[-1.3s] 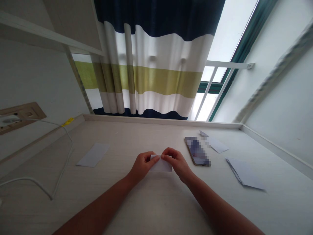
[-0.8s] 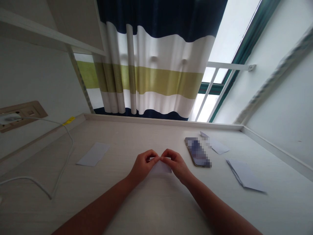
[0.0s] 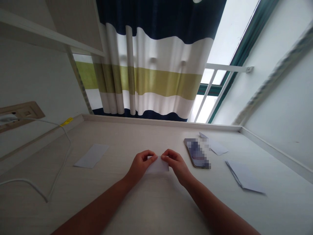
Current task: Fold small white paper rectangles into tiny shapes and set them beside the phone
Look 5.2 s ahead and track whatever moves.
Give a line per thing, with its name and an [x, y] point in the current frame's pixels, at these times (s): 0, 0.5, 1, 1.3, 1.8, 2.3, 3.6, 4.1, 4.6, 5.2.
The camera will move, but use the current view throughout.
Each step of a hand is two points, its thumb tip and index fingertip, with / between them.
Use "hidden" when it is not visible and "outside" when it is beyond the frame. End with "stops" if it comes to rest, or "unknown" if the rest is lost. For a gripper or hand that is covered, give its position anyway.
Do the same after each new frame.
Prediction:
small white folded paper: [158, 164] [157, 162] [159, 160] [158, 160] [157, 157] [160, 159] [159, 159] [160, 155] [158, 161] [157, 161]
left hand: [157, 156]/[156, 160] [155, 153]/[154, 159] [155, 152]/[156, 156] [154, 151]/[154, 155] [153, 150]/[155, 153] [158, 156]/[158, 159] [154, 155]/[158, 155] [158, 157]/[159, 157] stops
right hand: [161, 157]/[164, 160] [162, 154]/[164, 157] [165, 153]/[166, 155] [165, 152]/[164, 153] [161, 156]/[161, 153] [162, 157]/[163, 151] [165, 153]/[161, 155] [162, 155]/[166, 152] [159, 158]/[158, 155] [160, 157]/[159, 155]

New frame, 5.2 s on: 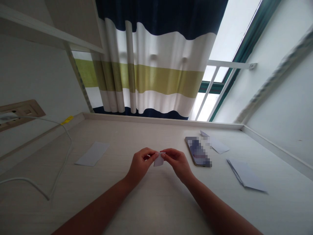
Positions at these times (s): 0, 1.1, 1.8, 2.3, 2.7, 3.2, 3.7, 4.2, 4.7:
left hand: [158, 155]/[159, 155] [157, 154]/[157, 156] [156, 153]/[156, 156] [155, 151]/[155, 155] [152, 150]/[152, 153] [154, 149]/[155, 151] [158, 154]/[160, 153] [162, 160]/[164, 151] [161, 158]/[160, 149]

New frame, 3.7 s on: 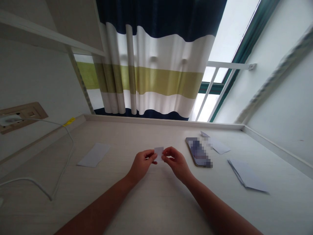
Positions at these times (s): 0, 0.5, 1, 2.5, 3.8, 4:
small white folded paper: [158, 155] [160, 155] [161, 155] [159, 160] [154, 164] [153, 164]
left hand: [159, 155]/[161, 154] [163, 160]/[164, 152] [161, 158]/[161, 150] [157, 155]/[158, 159] [156, 152]/[154, 158] [156, 151]/[155, 158]
right hand: [162, 157]/[164, 155] [161, 156]/[163, 154] [162, 156]/[161, 154] [162, 156]/[163, 157] [161, 163]/[155, 161] [161, 162]/[154, 162]

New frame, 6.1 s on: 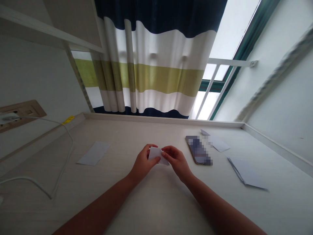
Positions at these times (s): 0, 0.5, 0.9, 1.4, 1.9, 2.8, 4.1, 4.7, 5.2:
small white folded paper: [157, 155] [158, 156] [158, 157] [157, 155] [157, 155] [154, 153] [164, 161] stops
left hand: [160, 158]/[157, 149] [160, 160]/[159, 150] [160, 160]/[160, 152] [159, 158]/[157, 150] [158, 158]/[156, 149] [157, 154]/[153, 148] [163, 159]/[165, 155] [165, 158]/[164, 157] [165, 157]/[165, 162]

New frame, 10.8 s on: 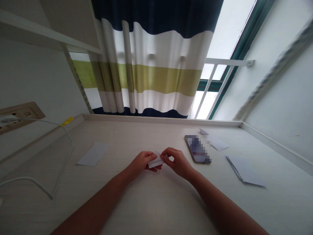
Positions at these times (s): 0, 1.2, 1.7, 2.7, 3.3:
small white folded paper: [157, 160] [157, 158] [157, 157] [157, 152] [158, 150]
left hand: [160, 155]/[162, 160] [161, 157]/[161, 159] [162, 156]/[161, 157] [155, 151]/[159, 152] [157, 154]/[158, 149]
right hand: [162, 158]/[161, 159] [160, 157]/[160, 153] [160, 155]/[164, 158] [162, 155]/[160, 153] [162, 154]/[161, 149]

